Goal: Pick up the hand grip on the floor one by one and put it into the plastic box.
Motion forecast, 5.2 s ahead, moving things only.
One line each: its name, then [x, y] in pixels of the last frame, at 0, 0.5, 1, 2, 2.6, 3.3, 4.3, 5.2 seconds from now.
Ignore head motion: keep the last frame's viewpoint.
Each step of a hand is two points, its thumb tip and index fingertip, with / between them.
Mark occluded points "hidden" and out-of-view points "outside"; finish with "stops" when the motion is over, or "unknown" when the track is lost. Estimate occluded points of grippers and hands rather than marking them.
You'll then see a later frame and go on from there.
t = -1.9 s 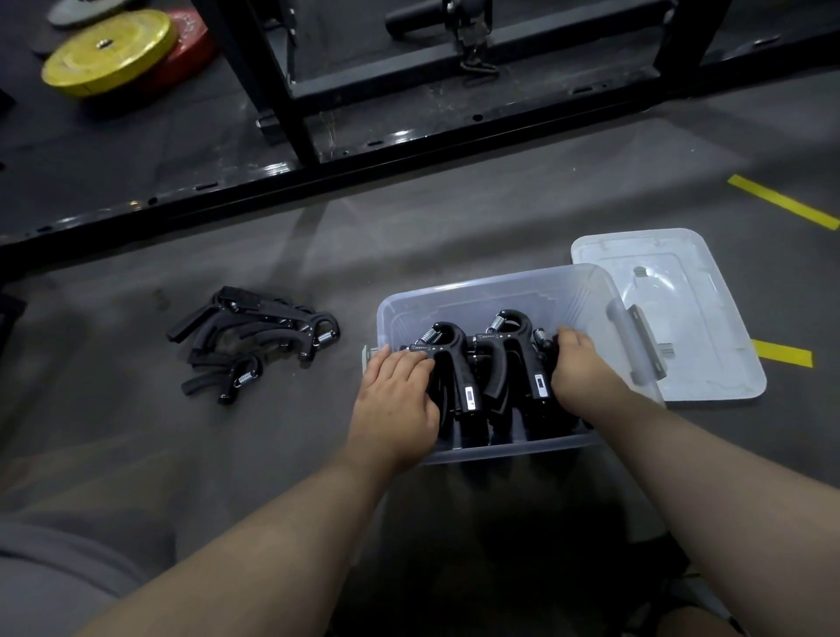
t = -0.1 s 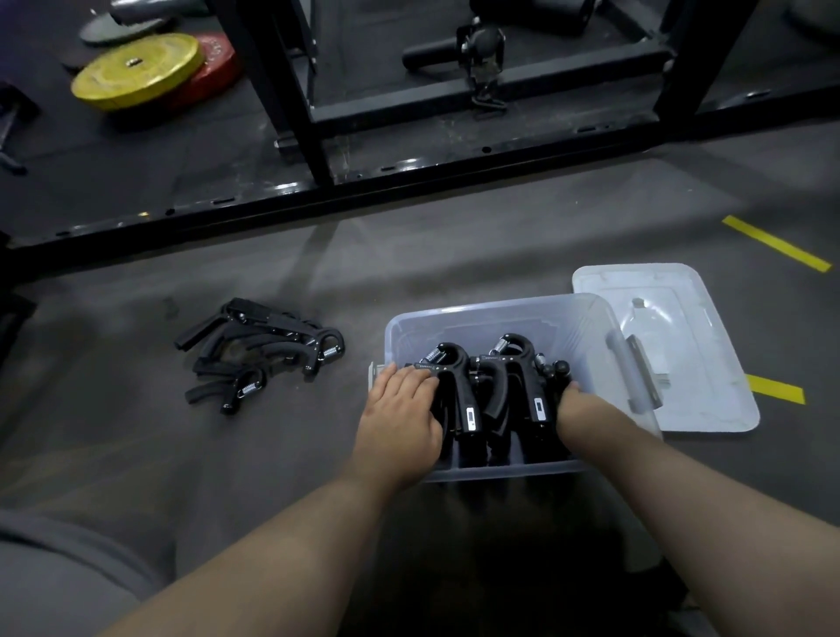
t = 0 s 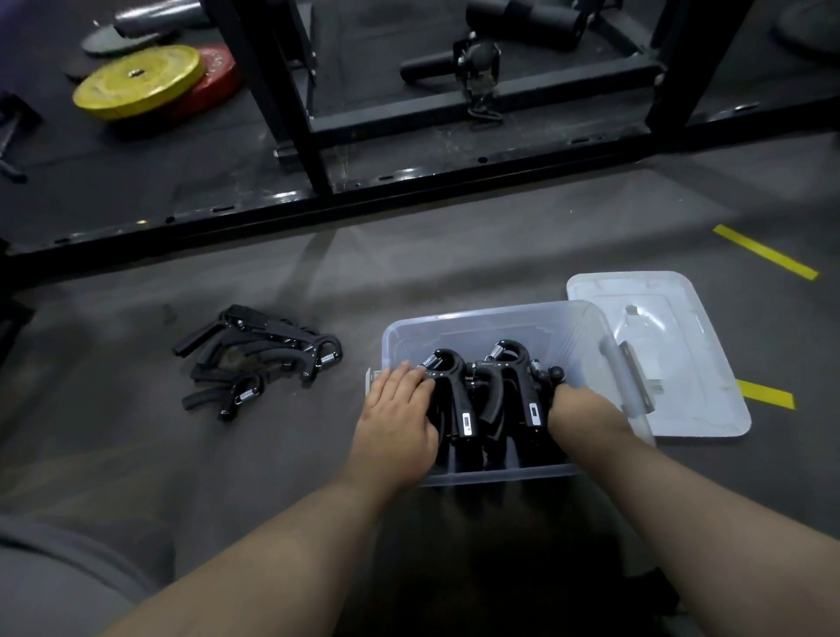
black hand grip: [227, 391] [227, 391] [227, 391] [225, 389] [284, 400] [386, 389] [474, 380] [516, 385]
left hand: [423, 426]/[428, 386] [449, 412]/[442, 369] [382, 393]/[378, 361] [250, 405]/[245, 391] [273, 379]/[260, 389] [347, 326]/[367, 335] [388, 417]/[406, 389] [429, 425]/[428, 386]
right hand: [568, 409]/[564, 403] [578, 434]/[580, 426] [473, 383]/[475, 378] [378, 374]/[393, 329] [381, 377]/[396, 327] [427, 405]/[421, 404] [484, 382]/[503, 393] [561, 409]/[556, 393]

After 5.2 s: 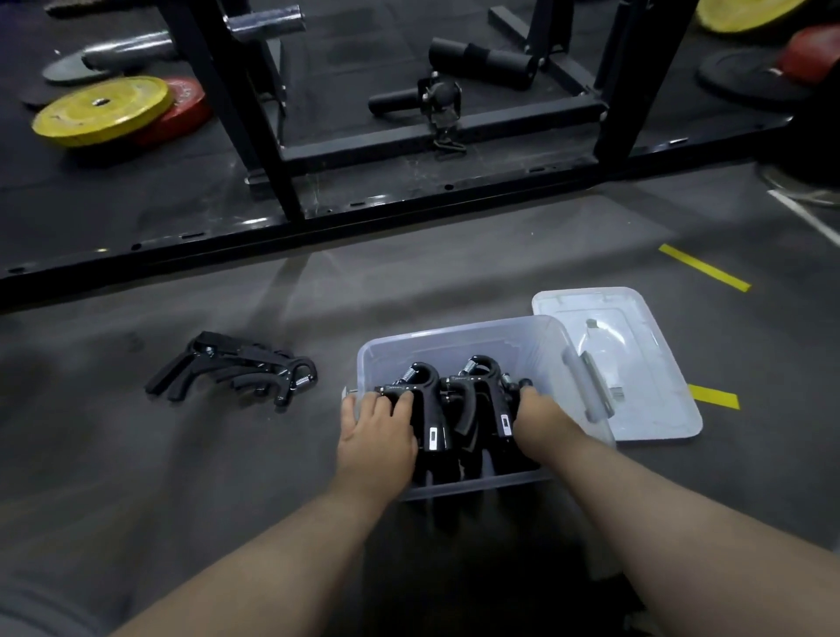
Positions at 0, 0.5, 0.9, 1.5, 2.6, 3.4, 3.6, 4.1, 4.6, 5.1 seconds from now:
black hand grip: [488, 398] [487, 399] [484, 399] [480, 390] [479, 393] [470, 389] stops
left hand: [405, 441]/[404, 403] [407, 431]/[403, 397] [405, 430]/[402, 396] [407, 430]/[401, 396] [411, 432]/[398, 392] [407, 433]/[399, 400] [393, 437]/[391, 389] [269, 429]/[263, 423] [303, 392]/[306, 383] [297, 383]/[295, 377]
right hand: [531, 418]/[526, 403] [537, 430]/[531, 422] [511, 403]/[513, 395] [463, 435]/[459, 423] [462, 451]/[459, 409] [455, 426]/[463, 392] [453, 385]/[459, 371] [342, 406]/[354, 384] [348, 414]/[352, 385] [348, 411]/[350, 385]

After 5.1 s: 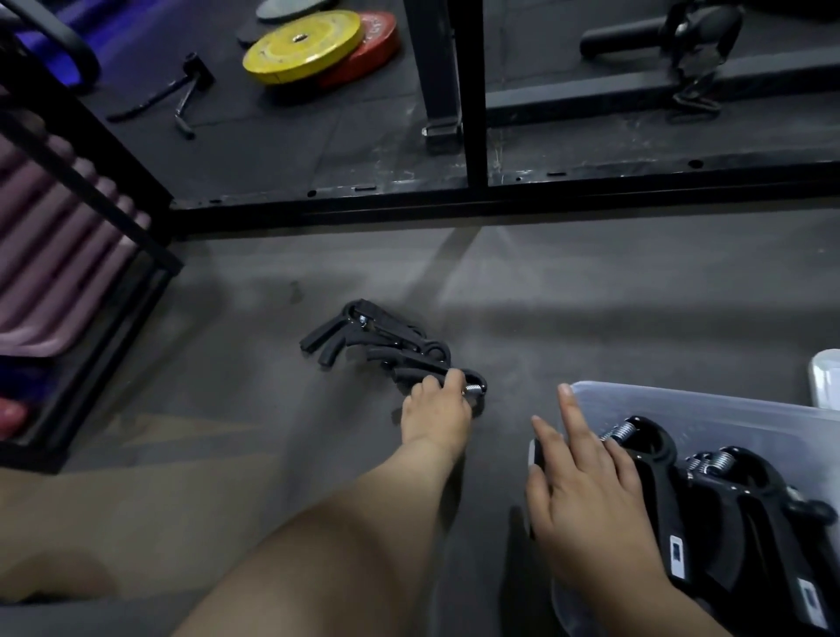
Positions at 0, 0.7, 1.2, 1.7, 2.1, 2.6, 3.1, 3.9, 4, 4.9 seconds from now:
black hand grip: [444, 386] [474, 403] [723, 496] [760, 511] [740, 509] [745, 512] [745, 512] [765, 516] [763, 513] [747, 506]
left hand: [457, 394]/[454, 383] [425, 349]/[445, 398] [673, 450]/[687, 463] [620, 515]/[598, 448] [610, 524]/[591, 475] stops
right hand: [539, 475]/[538, 431] [585, 472]/[573, 426] [804, 524]/[772, 503] [823, 536]/[807, 527] [791, 540]/[801, 499] [791, 537]/[802, 498] [798, 537]/[802, 501] [838, 537]/[838, 522] [824, 535]/[821, 533] [772, 545]/[803, 510]

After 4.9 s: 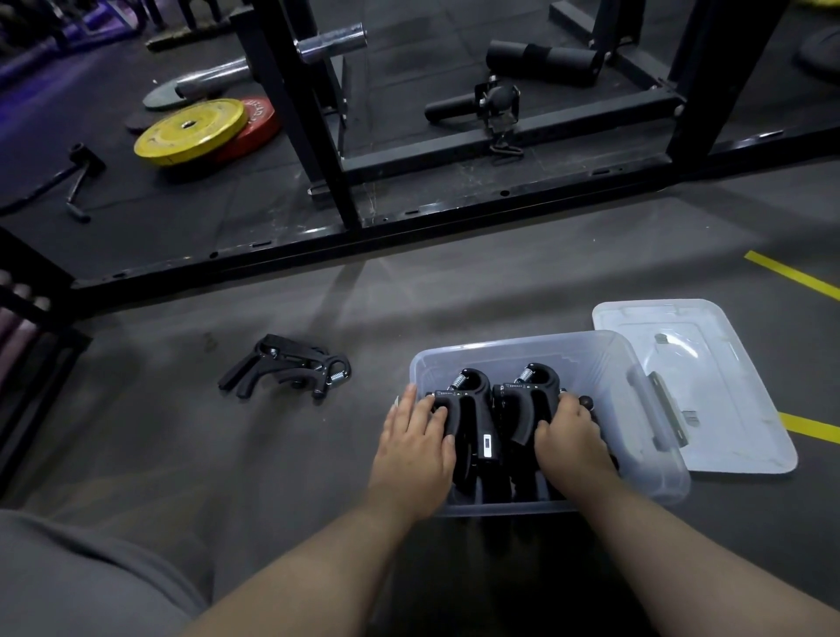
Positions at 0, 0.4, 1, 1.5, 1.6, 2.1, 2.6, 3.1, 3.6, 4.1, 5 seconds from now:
left hand: [447, 436]/[439, 411] [447, 436]/[439, 411] [447, 436]/[439, 411] [447, 436]/[441, 413] [447, 436]/[441, 414] [445, 433]/[421, 388] [442, 436]/[412, 388] [443, 436]/[412, 389] [443, 436]/[412, 389] [421, 440]/[406, 409] [315, 387]/[316, 354]
right hand: [546, 424]/[566, 400] [558, 428]/[566, 400] [547, 432]/[561, 411] [545, 429]/[560, 408] [545, 425]/[561, 406] [510, 418]/[537, 391] [510, 419]/[538, 384] [512, 423]/[538, 398] [513, 423]/[536, 407] [477, 417]/[493, 389] [387, 429]/[403, 391]

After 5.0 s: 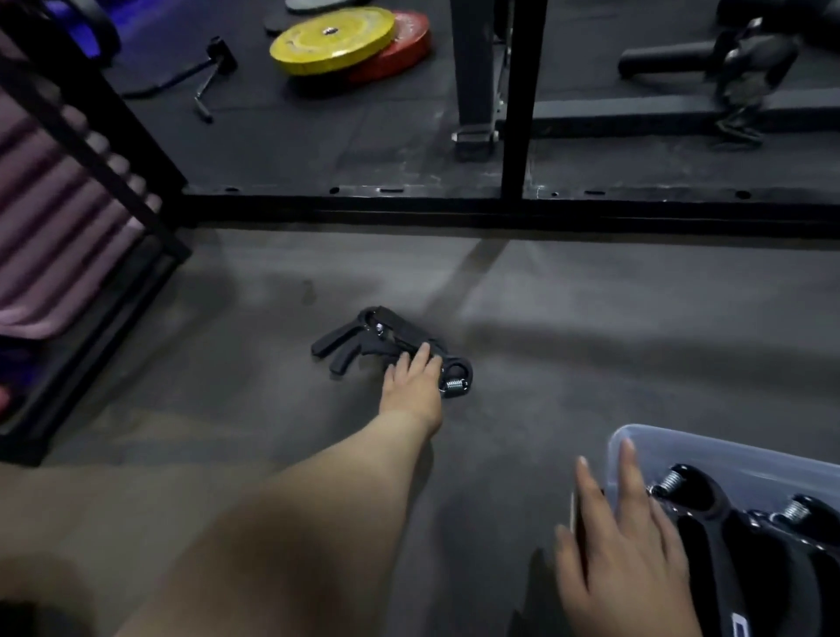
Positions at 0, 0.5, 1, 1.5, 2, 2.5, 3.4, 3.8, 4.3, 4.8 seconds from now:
black hand grip: [423, 360] [444, 385] [463, 419] outside [798, 618] outside [683, 557] [678, 552] [692, 537] [692, 537]
left hand: [428, 395]/[437, 351] [428, 394]/[431, 376] [450, 407]/[452, 417] outside outside outside/[720, 587] outside/[643, 584] outside/[621, 619] [601, 581]/[575, 533] [428, 397]/[415, 379]
right hand: [561, 535]/[578, 468] [564, 541]/[581, 473] outside/[590, 568] outside outside/[823, 603] outside [717, 622]/[750, 539] [712, 636]/[762, 554] [651, 554]/[673, 491] [594, 518]/[608, 468]

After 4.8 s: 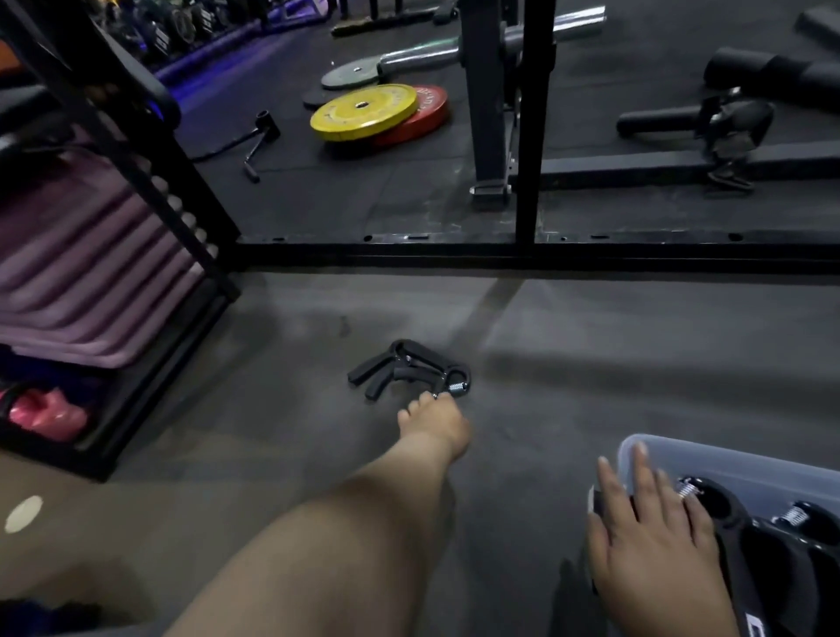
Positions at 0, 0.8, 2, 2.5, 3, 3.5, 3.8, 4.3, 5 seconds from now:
black hand grip: [434, 373] [465, 398] outside outside outside outside outside outside hidden
left hand: [457, 416]/[445, 401] [483, 403]/[478, 396] [750, 604]/[751, 565] [688, 629]/[700, 538] [684, 627]/[702, 540] [678, 613]/[706, 558] [693, 619]/[701, 567] [595, 523]/[580, 486] [411, 393]/[394, 379]
right hand: [608, 515]/[620, 475] [605, 507]/[624, 457] outside outside outside [778, 613]/[763, 569] [746, 620]/[766, 564] [666, 537]/[667, 491] [584, 499]/[603, 496]

